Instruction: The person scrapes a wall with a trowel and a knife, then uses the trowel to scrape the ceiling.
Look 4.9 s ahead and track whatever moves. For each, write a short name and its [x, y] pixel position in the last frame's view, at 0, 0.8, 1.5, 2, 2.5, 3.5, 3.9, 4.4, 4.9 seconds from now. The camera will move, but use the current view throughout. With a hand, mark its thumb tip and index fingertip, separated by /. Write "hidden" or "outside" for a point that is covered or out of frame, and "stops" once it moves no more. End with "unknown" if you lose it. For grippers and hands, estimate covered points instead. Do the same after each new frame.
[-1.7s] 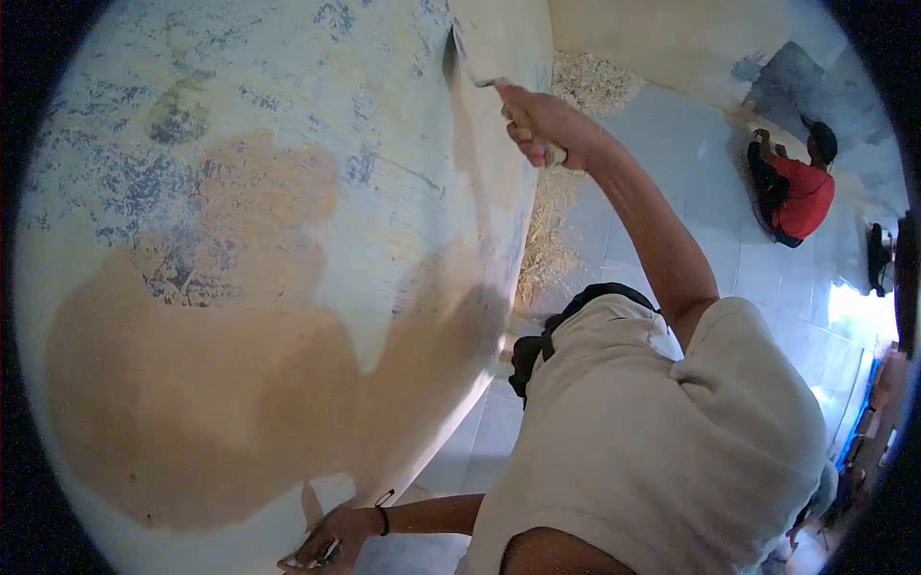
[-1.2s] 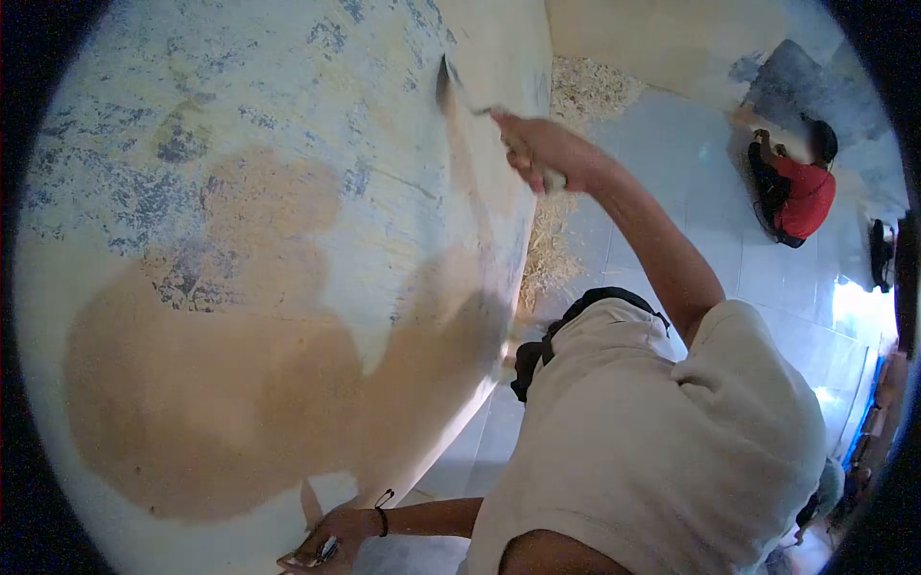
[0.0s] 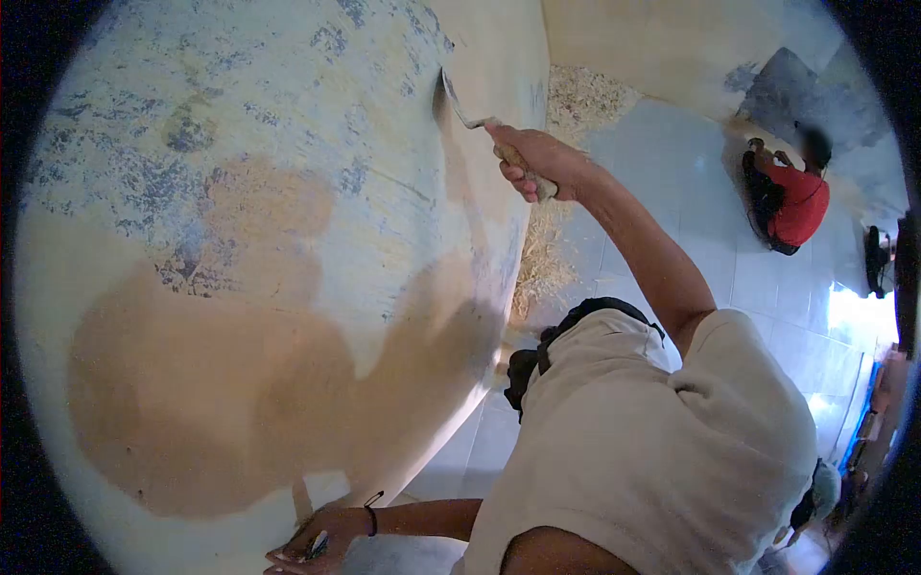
pointed trowel with pale handle: [484, 122] [464, 237] [497, 238] [488, 233] [494, 236] [488, 248] [490, 246] [495, 236] [488, 246]
left hand: [290, 546]/[265, 562] [289, 544]/[269, 562] [299, 527]/[271, 551] [294, 529]/[266, 548] [302, 525]/[267, 546] stops
right hand: [487, 120]/[514, 158] [477, 279]/[485, 260] [506, 263]/[509, 245] [495, 249]/[492, 241] [497, 254]/[493, 247] [494, 262]/[494, 257] [495, 267]/[495, 260] [497, 257]/[498, 250] [493, 263]/[495, 252]

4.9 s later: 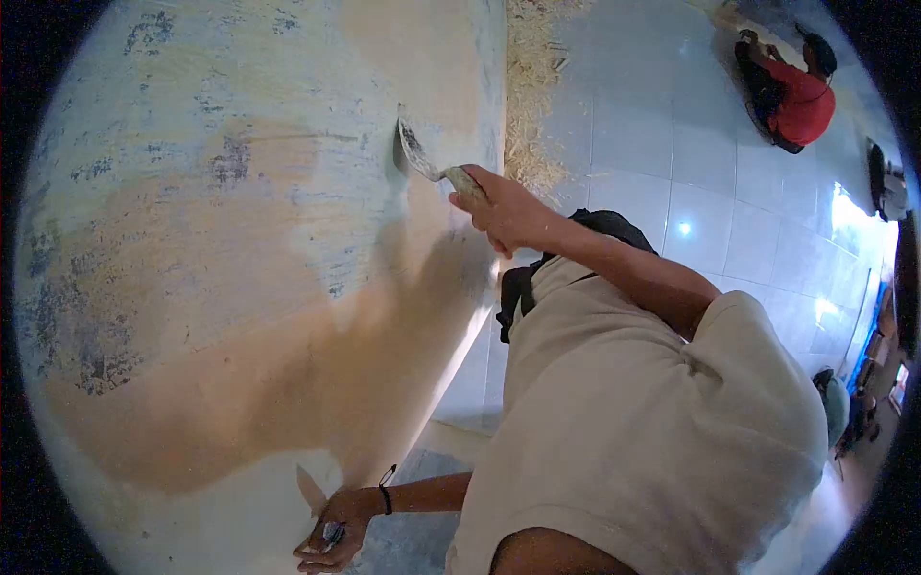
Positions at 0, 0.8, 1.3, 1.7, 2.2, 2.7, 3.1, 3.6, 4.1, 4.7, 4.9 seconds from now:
pointed trowel with pale handle: [445, 172] [446, 137] [452, 157] [450, 158] [450, 126] [451, 161] [453, 164] [452, 131] [450, 132] [444, 111] [446, 139]
right hand: [453, 193]/[456, 176] [454, 163]/[458, 151] [462, 180]/[465, 164] [458, 179]/[462, 163] [456, 150]/[460, 137] [460, 179]/[466, 164] [463, 184]/[465, 165] [457, 158]/[464, 143] [455, 162]/[462, 142] [454, 141]/[459, 128] [456, 151]/[461, 136]

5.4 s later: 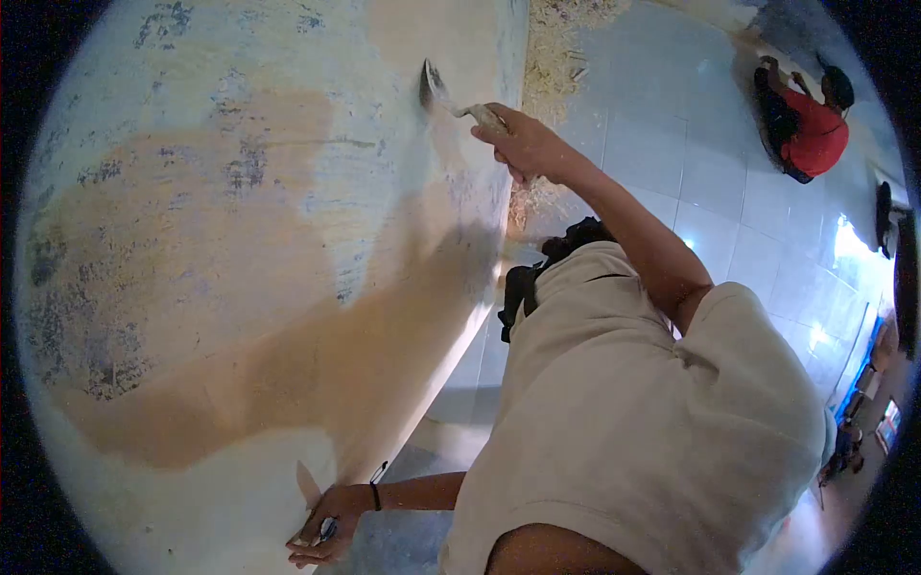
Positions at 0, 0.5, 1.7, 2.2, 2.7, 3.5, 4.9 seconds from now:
pointed trowel with pale handle: [468, 111] [465, 144] [460, 108] [465, 137] [466, 112] [471, 93] [458, 145]
right hand: [474, 138]/[479, 122] [474, 171]/[479, 150] [465, 137]/[473, 124] [470, 153]/[476, 145] [467, 133]/[475, 123] [474, 117]/[481, 113] [467, 171]/[478, 150]

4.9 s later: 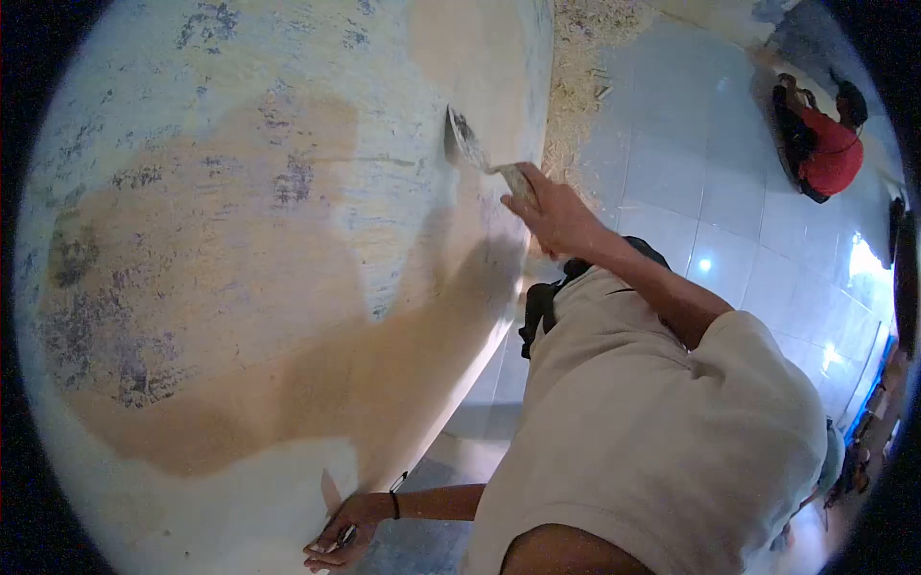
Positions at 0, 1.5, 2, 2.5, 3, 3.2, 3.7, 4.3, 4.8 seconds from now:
pointed trowel with pale handle: [495, 168] [498, 154] [502, 137] [504, 146] [506, 120] [502, 137] [501, 97] [546, 179] [685, 226]
dark-handled knife: [344, 538] [347, 536] [349, 534] [350, 533] [352, 534] [352, 532] [353, 531] [349, 525] [372, 524]
left hand: [319, 550]/[307, 555] [320, 542]/[304, 552] [323, 544]/[306, 549] [323, 548]/[305, 553] [327, 544]/[308, 551] [315, 537]/[304, 547] [320, 540]/[306, 549] [317, 529]/[303, 545] [356, 522]/[340, 534]
right hand: [504, 194]/[513, 173] [501, 178]/[509, 172] [503, 160]/[509, 156] [507, 166]/[514, 165] [506, 149]/[515, 150] [506, 154]/[514, 156] [501, 116]/[509, 123] [545, 200]/[549, 205] [680, 244]/[682, 245]

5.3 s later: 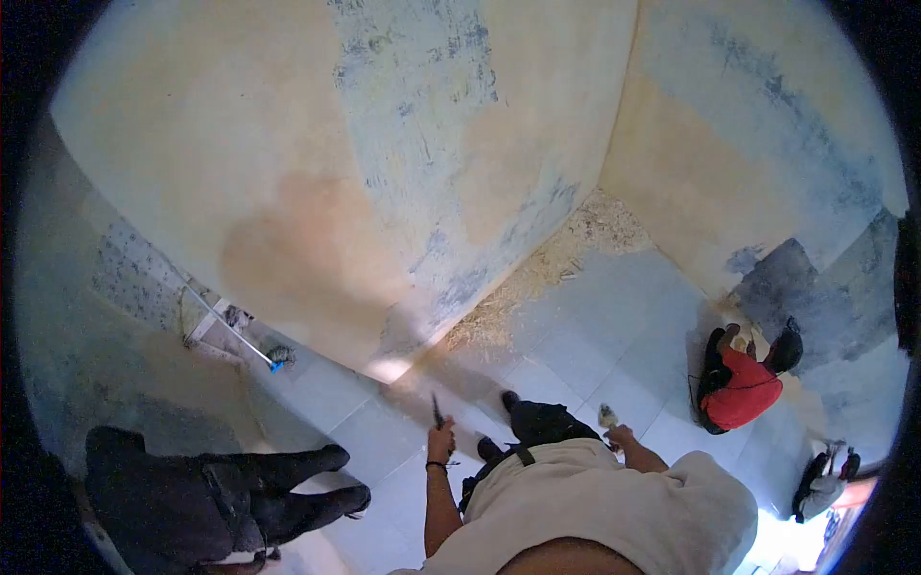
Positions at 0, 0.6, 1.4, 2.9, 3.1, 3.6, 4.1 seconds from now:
pointed trowel with pale handle: [610, 424] [618, 434] [671, 435] [627, 328] [624, 321] [622, 332] hidden
dark-handled knife: [437, 414] [489, 449] [549, 484] [808, 227] [814, 232] [819, 253] [655, 268]
left hand: [448, 414]/[451, 425] [541, 466]/[540, 476] [560, 481]/[552, 492] [786, 246]/[774, 243] [771, 250]/[758, 248] [770, 268]/[758, 264] [670, 286]/[654, 280]
right hand: [600, 438]/[603, 436] [624, 445]/[624, 440] [669, 437]/[668, 440] [625, 334]/[631, 337] [622, 325]/[630, 330] [616, 336]/[621, 338] [593, 333]/[593, 339]

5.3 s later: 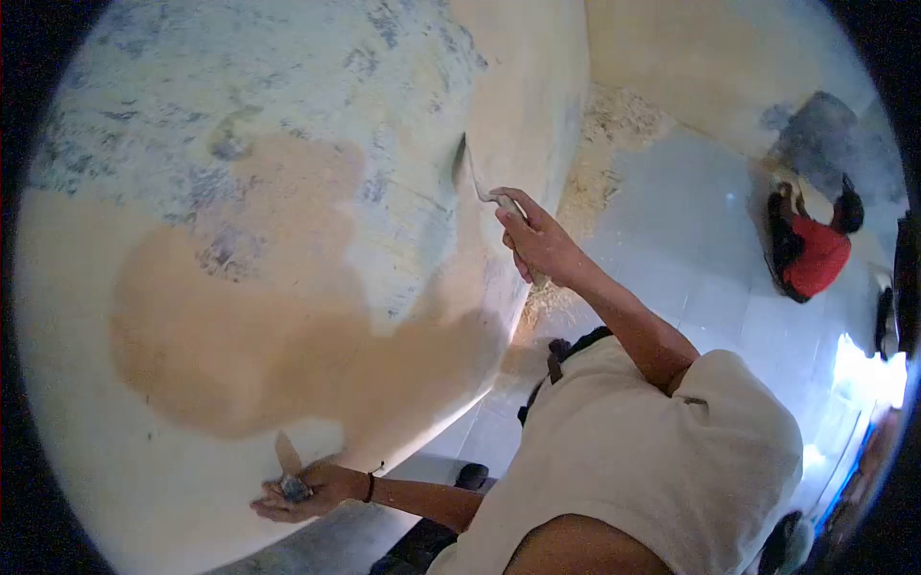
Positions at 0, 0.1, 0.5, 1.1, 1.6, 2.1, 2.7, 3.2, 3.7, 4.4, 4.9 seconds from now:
pointed trowel with pale handle: [492, 198] [490, 194] [497, 173] [493, 195] [501, 181] [492, 193] [497, 180] [501, 168] [505, 148] [508, 132] [505, 144]
right hand: [499, 212]/[490, 201] [498, 207]/[490, 196] [496, 192]/[495, 179] [490, 211]/[492, 194] [502, 217]/[499, 186] [506, 227]/[496, 189] [508, 218]/[499, 180] [511, 202]/[504, 167] [512, 191]/[504, 156] [517, 173]/[509, 139] [513, 178]/[506, 143]

